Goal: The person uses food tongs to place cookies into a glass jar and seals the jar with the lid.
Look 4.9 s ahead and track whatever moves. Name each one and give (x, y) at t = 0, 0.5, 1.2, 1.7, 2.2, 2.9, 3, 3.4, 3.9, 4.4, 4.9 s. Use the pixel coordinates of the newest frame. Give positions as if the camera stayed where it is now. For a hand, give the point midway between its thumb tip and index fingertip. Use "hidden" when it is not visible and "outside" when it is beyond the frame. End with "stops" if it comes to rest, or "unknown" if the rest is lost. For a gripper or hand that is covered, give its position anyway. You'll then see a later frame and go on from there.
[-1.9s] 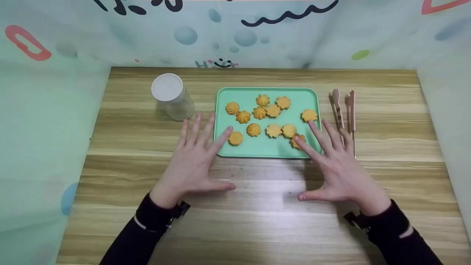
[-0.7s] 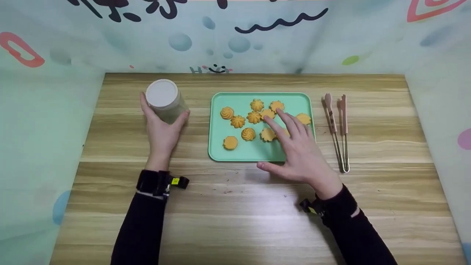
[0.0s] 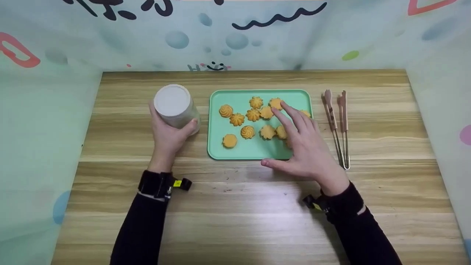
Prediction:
clear glass jar: (180, 115) (232, 149) (265, 171) (267, 171) (265, 171) (267, 176) stops
round white jar lid: (172, 101) (229, 139) (265, 164) (267, 166) (265, 167) (268, 173) (268, 172) (268, 173) stops
left hand: (180, 101) (236, 139) (268, 164) (270, 164) (268, 165) (270, 166) (270, 165) (270, 166) (275, 174) stops
right hand: (266, 131) (275, 130) (260, 161) (258, 163) (254, 163) (257, 169) (257, 169) (257, 170) (260, 179) (255, 178) (261, 172)

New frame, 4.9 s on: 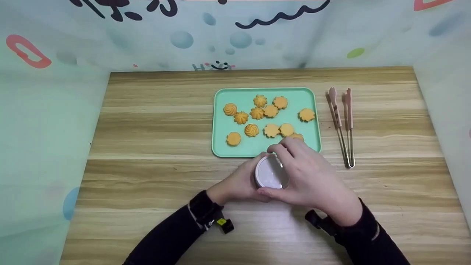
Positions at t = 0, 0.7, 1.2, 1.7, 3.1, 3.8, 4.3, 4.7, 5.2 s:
right hand: (264, 169) (263, 173) (264, 179) (258, 170) (258, 175) (262, 171) (263, 178) (263, 182) (263, 172)

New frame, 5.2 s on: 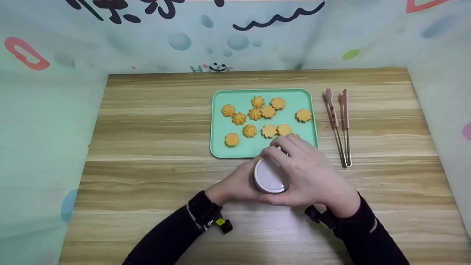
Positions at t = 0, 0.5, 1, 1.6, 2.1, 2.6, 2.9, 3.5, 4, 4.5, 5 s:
clear glass jar: (270, 177) (270, 175) (270, 161) (268, 150) (268, 147) (268, 146) (268, 146) (264, 148) stops
round white jar lid: (272, 175) (272, 171) (272, 157) (270, 144) (269, 141) (275, 136) (298, 121) (300, 146) (303, 154) stops
mint green tray: (263, 123) (263, 123) (264, 115) (263, 106) stops
flower-shaped golden cookie: (303, 116) (303, 116) (302, 106) (302, 98) stops
flower-shaped golden cookie: (294, 139) (294, 139) (295, 130) (293, 122) stops
left hand: (275, 171) (275, 168) (276, 157) (274, 145) (271, 140) (271, 141) (273, 144) (269, 147) stops
right hand: (261, 172) (261, 167) (262, 156) (261, 145) (262, 142) (271, 132) (298, 116) (304, 142) (303, 148) (298, 151) (305, 134)

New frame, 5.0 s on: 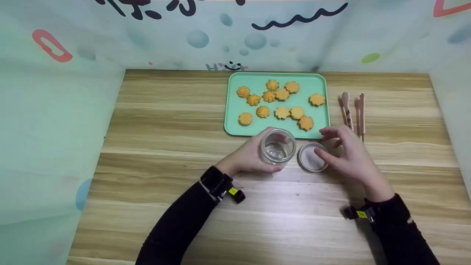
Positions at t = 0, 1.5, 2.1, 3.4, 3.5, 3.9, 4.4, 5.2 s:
pink-tipped food tongs: (355, 128) (356, 126) (360, 118) (343, 110) stops
left hand: (283, 148) (283, 148) (283, 148) (283, 148) (283, 148) (275, 149) (273, 142) (275, 141)
right hand: (319, 137) (353, 111) (352, 100) (335, 100) stops

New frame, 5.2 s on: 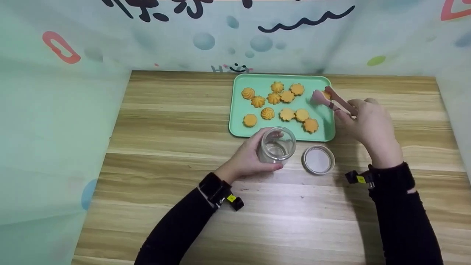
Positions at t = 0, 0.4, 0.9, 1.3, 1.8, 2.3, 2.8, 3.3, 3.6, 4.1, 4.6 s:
pink-tipped food tongs: (348, 111) (338, 125) (325, 142) (324, 144) (325, 144) (335, 139) (349, 128) (349, 126) (349, 127) (344, 132) (343, 130)
flower-shaped golden cookie: (323, 96) (297, 113) (280, 138) (279, 142) (273, 151) stops
right hand: (340, 104) (331, 121) (313, 139) (311, 140) (315, 140) (325, 136) (338, 123) (341, 121) (341, 121) (336, 127) (335, 126)

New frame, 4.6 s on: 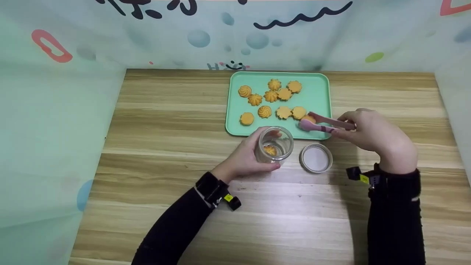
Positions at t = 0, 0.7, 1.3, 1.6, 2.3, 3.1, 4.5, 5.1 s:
pink-tipped food tongs: (341, 128) (352, 116) (327, 138) (322, 142) (322, 145) (320, 145) (337, 115) (330, 120)
flower-shaped golden cookie: (308, 121) (313, 100) (280, 128) (275, 135) (274, 141) (273, 142) (276, 148) (276, 148)
right hand: (333, 124) (345, 113) (320, 134) (315, 140) (309, 142) (308, 142) (327, 111) (321, 115)

